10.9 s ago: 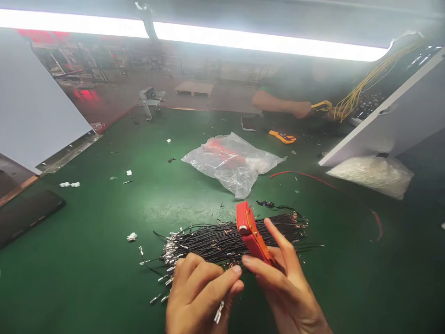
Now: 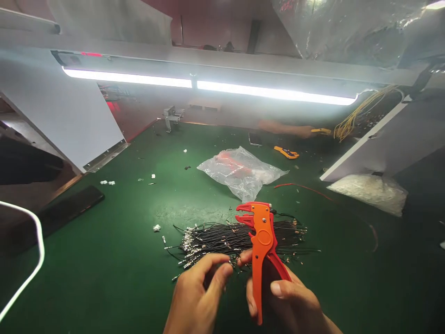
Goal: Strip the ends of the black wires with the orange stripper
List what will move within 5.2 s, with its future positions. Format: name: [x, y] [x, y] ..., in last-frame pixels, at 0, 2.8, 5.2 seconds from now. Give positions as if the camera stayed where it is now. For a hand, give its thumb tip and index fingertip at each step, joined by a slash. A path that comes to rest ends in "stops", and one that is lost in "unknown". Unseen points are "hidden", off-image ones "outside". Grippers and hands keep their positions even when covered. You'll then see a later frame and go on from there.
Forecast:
orange wire stripper: [264, 246] [251, 255] hidden
black wire with metal terminal: [232, 263] [209, 236] [206, 242]
right hand: [272, 284]/[244, 262] [249, 264]/[233, 254] unknown

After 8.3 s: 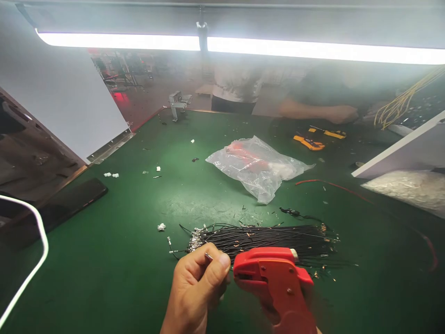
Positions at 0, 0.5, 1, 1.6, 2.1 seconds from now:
orange wire stripper: hidden hidden [300, 252] [299, 253] [283, 257]
black wire with metal terminal: [217, 262] [211, 256] [250, 269] hidden hidden
left hand: [232, 253]/[217, 284] [223, 246]/[223, 269] [247, 269]/[251, 273] [256, 287]/[270, 298] [259, 293]/[264, 304]

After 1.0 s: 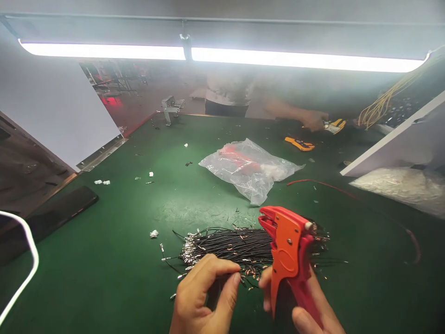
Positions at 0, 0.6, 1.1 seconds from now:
orange wire stripper: [289, 253] [288, 254] [275, 258]
left hand: [237, 274]/[240, 278] [247, 291]/[261, 301] [250, 297]/[256, 308]
right hand: [294, 302]/[278, 249] [275, 296]/[262, 295] [276, 295]/[260, 285]

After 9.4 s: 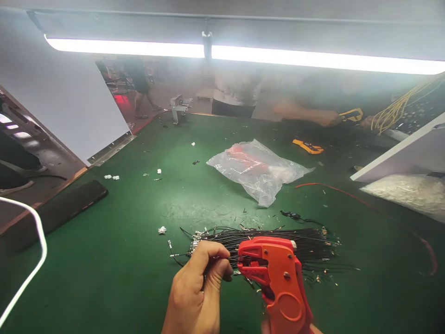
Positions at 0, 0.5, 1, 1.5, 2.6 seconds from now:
black wire with metal terminal: [232, 260] [232, 261] [233, 264] [233, 268] [228, 273]
left hand: [221, 258]/[230, 265] [221, 256]/[230, 264] [228, 259]/[235, 272] [227, 260]/[235, 277] [230, 265]/[227, 301]

